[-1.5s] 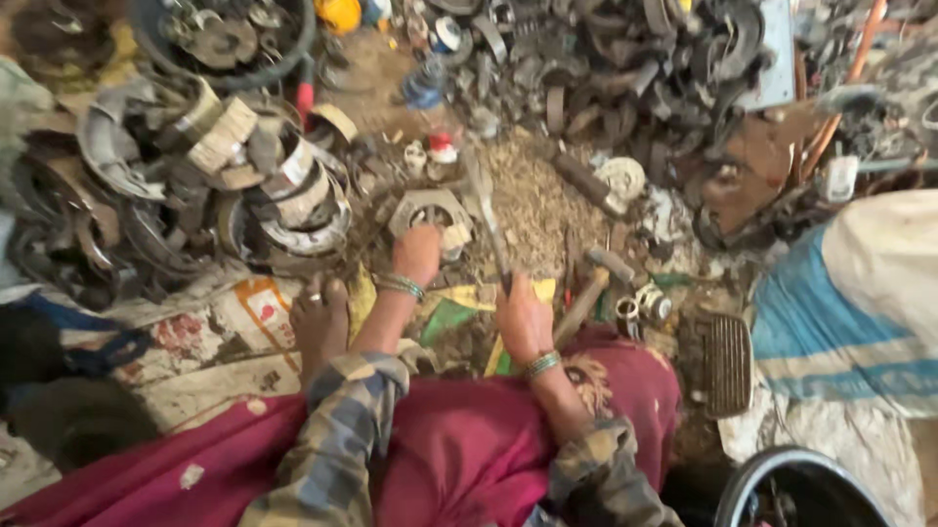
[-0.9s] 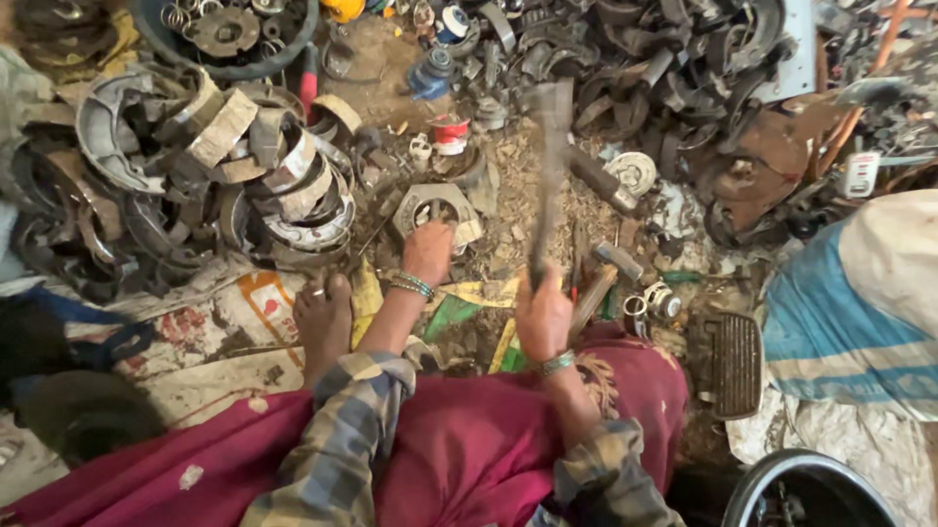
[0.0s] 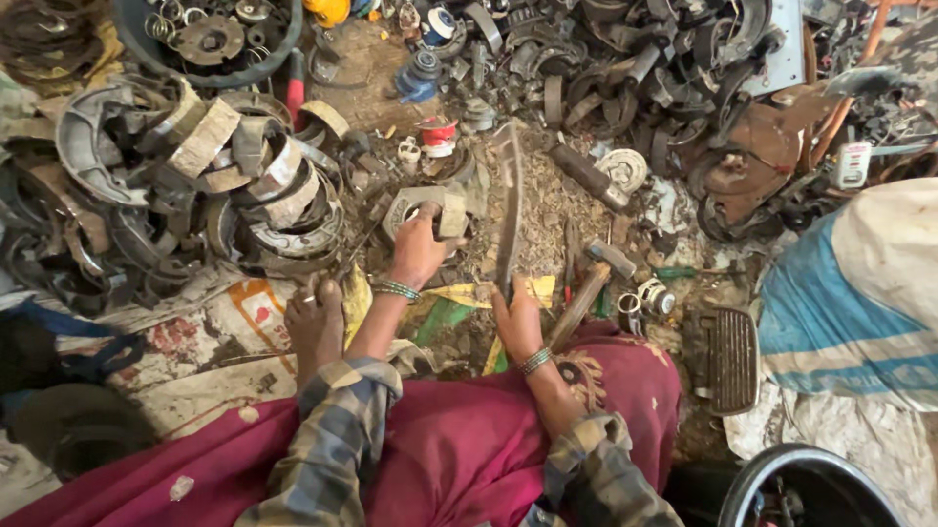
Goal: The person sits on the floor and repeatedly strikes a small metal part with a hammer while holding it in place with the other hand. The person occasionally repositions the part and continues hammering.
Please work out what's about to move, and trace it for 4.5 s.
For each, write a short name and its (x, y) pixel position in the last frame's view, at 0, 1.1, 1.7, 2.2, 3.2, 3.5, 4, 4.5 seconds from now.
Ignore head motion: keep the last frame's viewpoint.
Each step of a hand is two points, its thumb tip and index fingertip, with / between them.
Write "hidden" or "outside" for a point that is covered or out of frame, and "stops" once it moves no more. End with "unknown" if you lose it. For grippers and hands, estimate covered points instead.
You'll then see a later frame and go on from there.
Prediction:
curved metal chopping blade: (511, 220) (487, 233) (490, 227) (496, 225) (593, 188) (477, 216) (475, 220) (496, 235)
left hand: (461, 243)/(439, 216) (439, 213)/(437, 208) (439, 214)/(433, 206) (443, 210)/(444, 212) (457, 215)/(446, 217) (456, 206)/(446, 210) (454, 214)/(446, 213) (451, 216)/(443, 215)
right hand: (496, 292)/(505, 285) (482, 299)/(492, 294) (483, 300)/(493, 292) (488, 301)/(501, 281) (522, 290)/(540, 275) (494, 293)/(505, 275) (502, 293)/(511, 275) (507, 297)/(521, 288)

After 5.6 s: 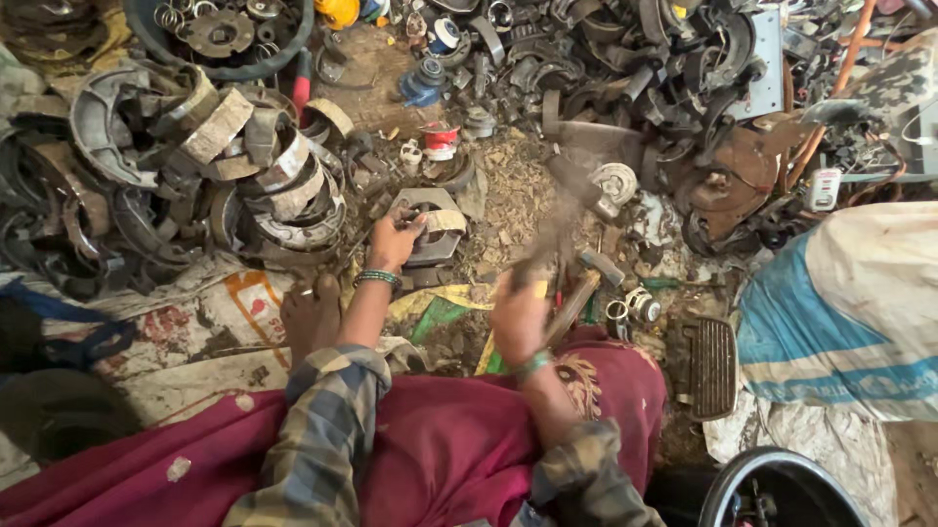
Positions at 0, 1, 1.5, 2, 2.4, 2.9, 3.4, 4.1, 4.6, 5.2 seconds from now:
curved metal chopping blade: (564, 205) (459, 241) (479, 238) (488, 225) (576, 251) (519, 262) (509, 263) (511, 267) (517, 259) (521, 265)
brake shoe with tan lining: (443, 221) (432, 225) (444, 226) (442, 224) (441, 222) (438, 223) (183, 65) (157, 110) stops
left hand: (424, 219)/(416, 223) (427, 240)/(418, 217) (422, 241)/(418, 239) (421, 233)/(417, 234) (411, 228)/(410, 231) (418, 228)/(416, 230) (193, 110)/(158, 83) (343, 124)/(295, 61) (586, 343)/(590, 327) (296, 297)/(285, 246)
right hand: (497, 289)/(513, 273) (474, 312)/(485, 294) (487, 299)/(498, 294) (490, 290)/(499, 288) (498, 281)/(509, 282) (490, 293)/(505, 293) (491, 303)/(500, 291) (495, 304)/(505, 294) (487, 312)/(491, 301) (483, 330)/(489, 318)

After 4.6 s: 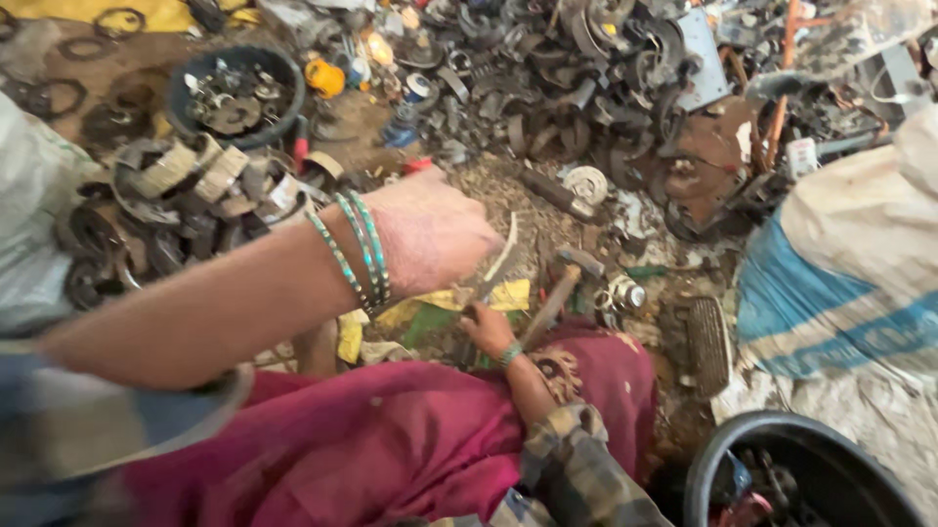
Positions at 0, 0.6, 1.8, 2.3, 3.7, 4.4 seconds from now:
left hand: (452, 269)/(458, 260) (259, 293)/(248, 254) (343, 292)/(326, 277) (309, 302)/(319, 270) (391, 377)/(409, 367) (431, 222)/(425, 221)
right hand: (464, 322)/(469, 312) (461, 337)/(466, 326) (442, 409)/(436, 400) (466, 431)/(462, 422) (502, 319)/(512, 300) (526, 320)/(546, 319)

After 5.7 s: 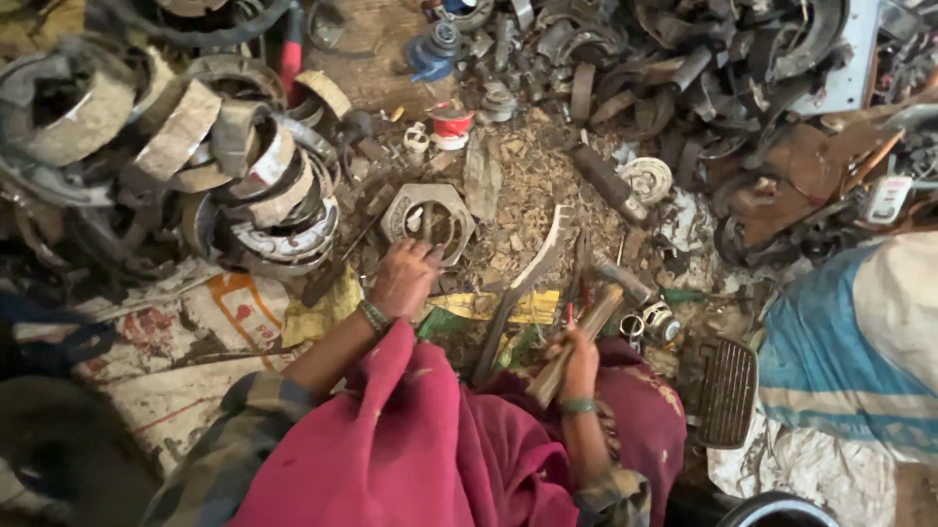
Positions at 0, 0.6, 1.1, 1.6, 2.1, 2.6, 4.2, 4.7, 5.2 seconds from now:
wooden-handled hammer: (598, 315) (561, 283) (604, 246) (514, 279) (743, 244) (797, 221) (845, 286) (560, 271) (610, 265)
right hand: (573, 326)/(568, 328) (509, 326)/(532, 308) (554, 311)/(552, 305) (500, 315)/(505, 314) (551, 276)/(557, 264) (647, 267)/(688, 263) (732, 322)/(696, 289) (545, 322)/(539, 334) (531, 306)/(541, 302)

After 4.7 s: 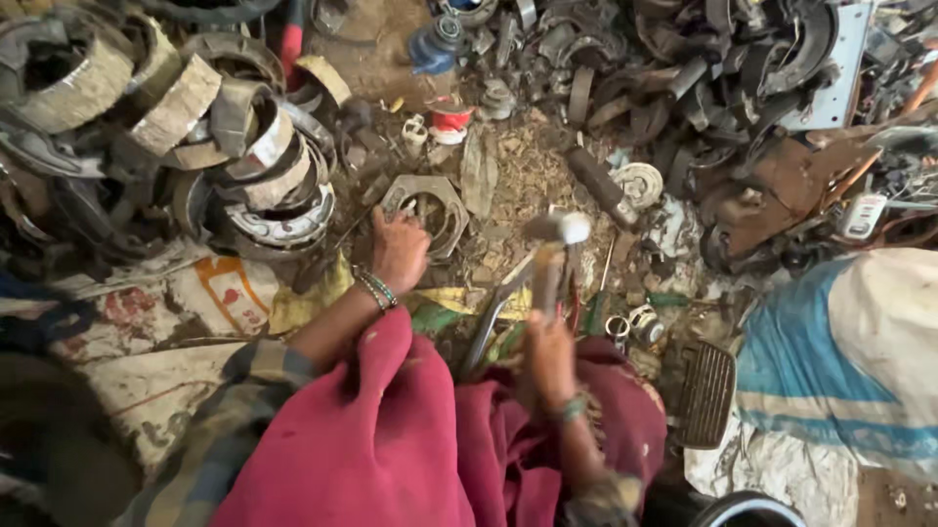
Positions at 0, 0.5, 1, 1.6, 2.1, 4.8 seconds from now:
wooden-handled hammer: (548, 271) (596, 266) (819, 280) (554, 262) (483, 288) (776, 280)
left hand: (422, 262)/(417, 254) (426, 271)/(419, 261) (426, 267)/(420, 257) (431, 263)/(421, 254) (426, 258)/(424, 254) (439, 270)/(431, 258)
right hand: (533, 318)/(526, 330) (520, 303)/(529, 299) (657, 303)/(695, 286) (541, 329)/(535, 323) (492, 333)/(493, 342) (660, 320)/(640, 295)

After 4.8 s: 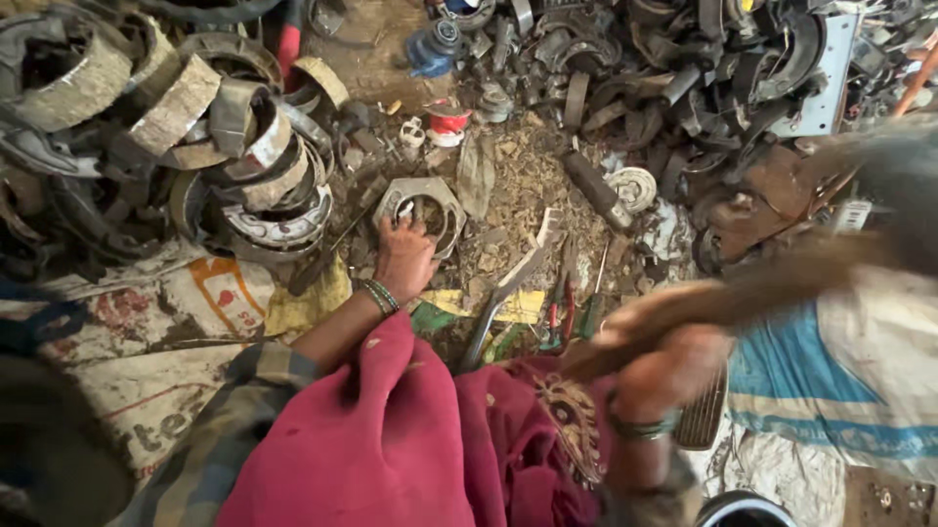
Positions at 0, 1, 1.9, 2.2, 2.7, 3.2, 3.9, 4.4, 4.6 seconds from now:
wooden-handled hammer: (777, 278) (743, 306) (543, 297) (561, 272) (545, 302) (770, 283) (617, 263) (486, 287) (594, 265)
left hand: (437, 268)/(428, 256) (442, 269)/(433, 256) (432, 261)/(429, 255) (432, 254)/(422, 235) (443, 265)/(437, 249) (429, 262)/(433, 251) (420, 258)/(421, 255) stops
right hand: (660, 319)/(640, 293) (589, 288)/(590, 281) (522, 340)/(524, 337) (549, 330)/(541, 327) (509, 324)/(508, 319) (671, 336)/(645, 306) (583, 313)/(569, 310) (497, 336)/(490, 330) (569, 325)/(559, 326)

